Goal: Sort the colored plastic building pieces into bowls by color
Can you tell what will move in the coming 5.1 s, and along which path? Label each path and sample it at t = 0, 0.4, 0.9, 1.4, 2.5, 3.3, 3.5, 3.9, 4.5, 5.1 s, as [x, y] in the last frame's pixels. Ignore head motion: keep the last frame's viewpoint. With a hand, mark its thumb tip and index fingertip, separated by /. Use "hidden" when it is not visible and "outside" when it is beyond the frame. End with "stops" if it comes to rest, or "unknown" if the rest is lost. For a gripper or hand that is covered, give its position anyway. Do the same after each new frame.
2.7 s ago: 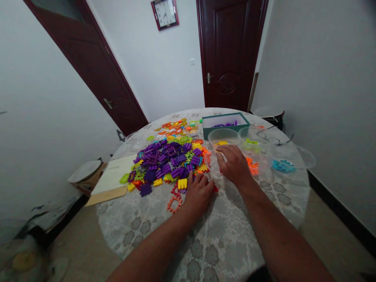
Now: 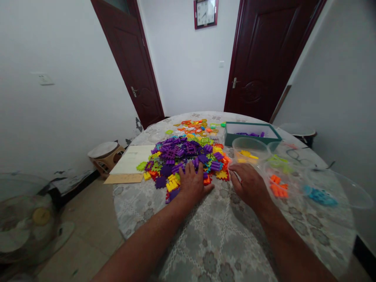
lime green square frame piece: hidden hidden hidden hidden hidden hidden hidden [187, 175] [191, 199] [189, 199]
red square plate piece: hidden hidden hidden hidden hidden hidden [192, 168] [181, 161] [194, 182] [194, 182]
gray gear piece: hidden hidden hidden hidden hidden hidden hidden [192, 169] [202, 193] [200, 194]
purple ridged block: hidden hidden hidden hidden hidden [195, 162] [196, 162] [200, 167] [208, 177] [209, 180]
left hand: [213, 186]/[201, 163] [203, 175]/[201, 162] [202, 173]/[198, 161] [201, 173]/[199, 163] [203, 176]/[200, 162] [197, 171]/[200, 165] [195, 168]/[198, 163] [191, 162]/[189, 156] [198, 188]/[203, 178] [198, 185]/[206, 177]
right hand: [231, 173]/[228, 171] [231, 173]/[228, 172] [230, 173]/[227, 172] [230, 174]/[226, 172] [229, 174]/[226, 172] [230, 174]/[225, 173] [229, 173]/[225, 173] [228, 174]/[224, 172] [214, 185]/[209, 171] [214, 182]/[213, 177]

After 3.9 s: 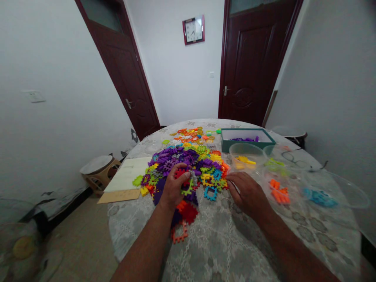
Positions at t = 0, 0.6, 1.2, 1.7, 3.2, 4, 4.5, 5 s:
lime green square frame piece: [187, 187] [192, 215] [191, 215] [193, 207] [193, 196] [200, 197] stops
red square plate piece: [180, 173] [195, 195] [195, 195] [195, 189] [192, 183] [199, 186] stops
gray gear piece: [192, 181] [203, 207] [202, 208] [203, 198] [200, 185] [208, 186] [216, 174] [221, 163]
purple ridged block: [199, 177] [209, 188] [210, 191] [216, 183] hidden hidden hidden hidden
left hand: [190, 174]/[187, 167] [199, 201]/[203, 190] [199, 198]/[206, 189] [200, 190]/[204, 182] [195, 179]/[197, 175] [202, 180]/[204, 177] [202, 179]/[204, 177] [196, 176]/[203, 178]
right hand: [228, 183]/[224, 181] [215, 197]/[208, 182] [215, 194]/[214, 188] [223, 185]/[222, 181] [235, 157]/[231, 155] [210, 184]/[208, 182] [221, 175]/[220, 172] [225, 168]/[223, 164]

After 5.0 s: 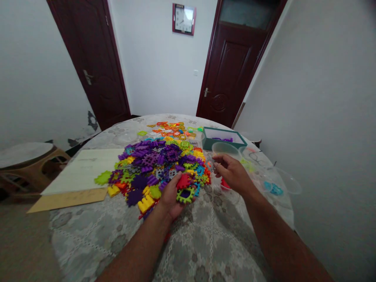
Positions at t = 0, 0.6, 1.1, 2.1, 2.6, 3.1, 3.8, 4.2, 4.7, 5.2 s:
lime green square frame piece: [186, 194] [183, 193] [185, 195] [187, 199] [189, 206] [188, 199] [189, 203] [188, 205] [184, 197] [184, 195]
red square plate piece: [184, 182] [180, 180] [183, 181] [220, 179] [224, 180] [224, 180] hidden hidden hidden hidden
gray gear piece: [210, 160] [196, 135] hidden hidden hidden hidden hidden hidden hidden hidden
orange ridged block: hidden hidden hidden [185, 186] [189, 193] [248, 162] [259, 186] stops
purple ridged block: hidden hidden hidden hidden hidden hidden [194, 190] [202, 181] [228, 136] hidden
dark purple square plate piece: [185, 193] [183, 193] [185, 195] [187, 199] [189, 206] [188, 199] [189, 203] [188, 204] [184, 197] [183, 197]
left hand: [182, 173]/[190, 174] [175, 172]/[187, 173] [179, 172]/[189, 175] [189, 178]/[196, 176] [193, 179]/[201, 183] [185, 173]/[197, 178] [191, 176]/[202, 182] [190, 176]/[201, 183] [181, 171]/[192, 176] [178, 171]/[189, 177]
right hand: [214, 165]/[211, 160] [201, 136]/[197, 133] [183, 185]/[179, 176] [222, 173]/[220, 165] [193, 195]/[188, 189] [249, 168]/[248, 163] [201, 195]/[194, 189] [209, 183]/[202, 180] [230, 139]/[226, 134] [188, 207]/[182, 197]

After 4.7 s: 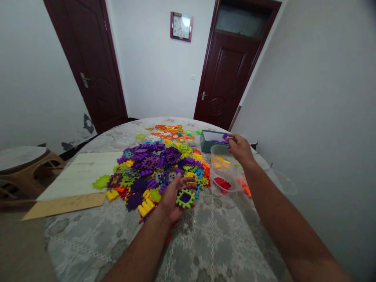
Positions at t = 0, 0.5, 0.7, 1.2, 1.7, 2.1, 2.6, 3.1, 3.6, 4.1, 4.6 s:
lime green square frame piece: [185, 198] [185, 196] [188, 194] [237, 160] hidden hidden hidden hidden hidden hidden hidden
dark purple square plate piece: [185, 198] [184, 199] [184, 199] [189, 194] [191, 193] [197, 187] [219, 136] hidden hidden hidden hidden
purple ridged block: hidden hidden hidden hidden hidden [190, 200] [184, 194] [184, 195] [210, 147] hidden hidden
left hand: [182, 173]/[192, 178] [179, 173]/[190, 178] [181, 173]/[191, 178] [188, 188]/[193, 176] [193, 193]/[196, 178] [198, 192]/[199, 181] [185, 176]/[192, 179] [181, 173]/[191, 176] [179, 172]/[190, 176] [168, 170]/[178, 171] [158, 213]/[142, 189]
right hand: [228, 141]/[225, 136] [189, 209]/[183, 199] [194, 200]/[189, 196] [243, 162]/[239, 161] [224, 174]/[221, 169] [205, 188]/[201, 185] [223, 136]/[220, 134] [186, 200]/[178, 190] [211, 150]/[206, 146] [195, 182]/[187, 176] [187, 196]/[179, 186]

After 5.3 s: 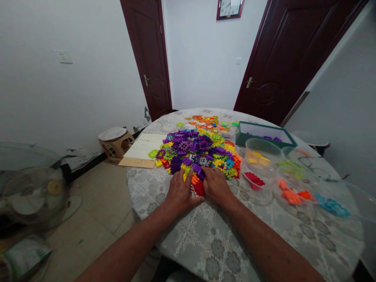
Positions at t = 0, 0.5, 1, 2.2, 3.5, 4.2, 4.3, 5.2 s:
red square plate piece: [199, 189] [199, 182] [198, 174] [201, 176] [212, 160] [209, 159] [209, 159] [205, 154]
yellow ridged block: [186, 174] hidden hidden hidden hidden hidden hidden [204, 164]
orange ridged block: [194, 179] hidden hidden [199, 173] [204, 159] [201, 158] [200, 158] [197, 154]
left hand: [201, 199]/[194, 170] [202, 187]/[199, 168] [198, 171]/[200, 169] [198, 178]/[200, 169] [209, 166]/[208, 159] [210, 163]/[208, 162] [209, 162]/[207, 161] [206, 159]/[206, 159]
right hand: [206, 179]/[201, 168] [207, 176]/[202, 167] [196, 188]/[201, 167] [199, 182]/[200, 168] [216, 165]/[216, 156] [215, 165]/[214, 159] stops

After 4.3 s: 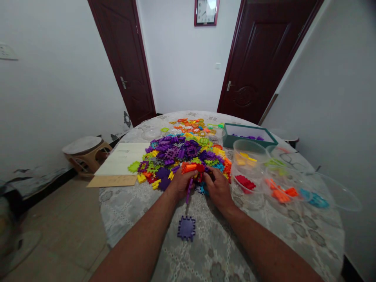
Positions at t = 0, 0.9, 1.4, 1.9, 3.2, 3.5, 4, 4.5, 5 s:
red square plate piece: [199, 168] [194, 163] [194, 163] [193, 164] [199, 170] [200, 169] [212, 164] [237, 174] [244, 178]
yellow ridged block: hidden [194, 172] [193, 173] [191, 174] [196, 179] stops
orange ridged block: [190, 168] [185, 164] [184, 166] [183, 165] [189, 169] [189, 169] [190, 170] [193, 172] [195, 176]
dark purple toothed piece: hidden [205, 169] [208, 172] [246, 130] hidden hidden hidden hidden hidden
purple flat toothed piece: [189, 191] [184, 188] [184, 188] [181, 189] [183, 192] [183, 192] [183, 193] [186, 194] [186, 197]
left hand: [199, 172]/[197, 170] [196, 168]/[196, 167] [195, 167]/[194, 167] [193, 169]/[193, 167] [199, 174]/[197, 170] [199, 175]/[197, 171] [199, 176]/[200, 170] [201, 179]/[202, 173] [203, 186]/[201, 181]
right hand: [205, 173]/[204, 168] [204, 174]/[203, 167] [211, 175]/[208, 172] [246, 128]/[246, 123] [287, 151]/[286, 146] [236, 160]/[233, 157] [217, 165]/[214, 159] [231, 170]/[226, 161] [198, 184]/[193, 177]

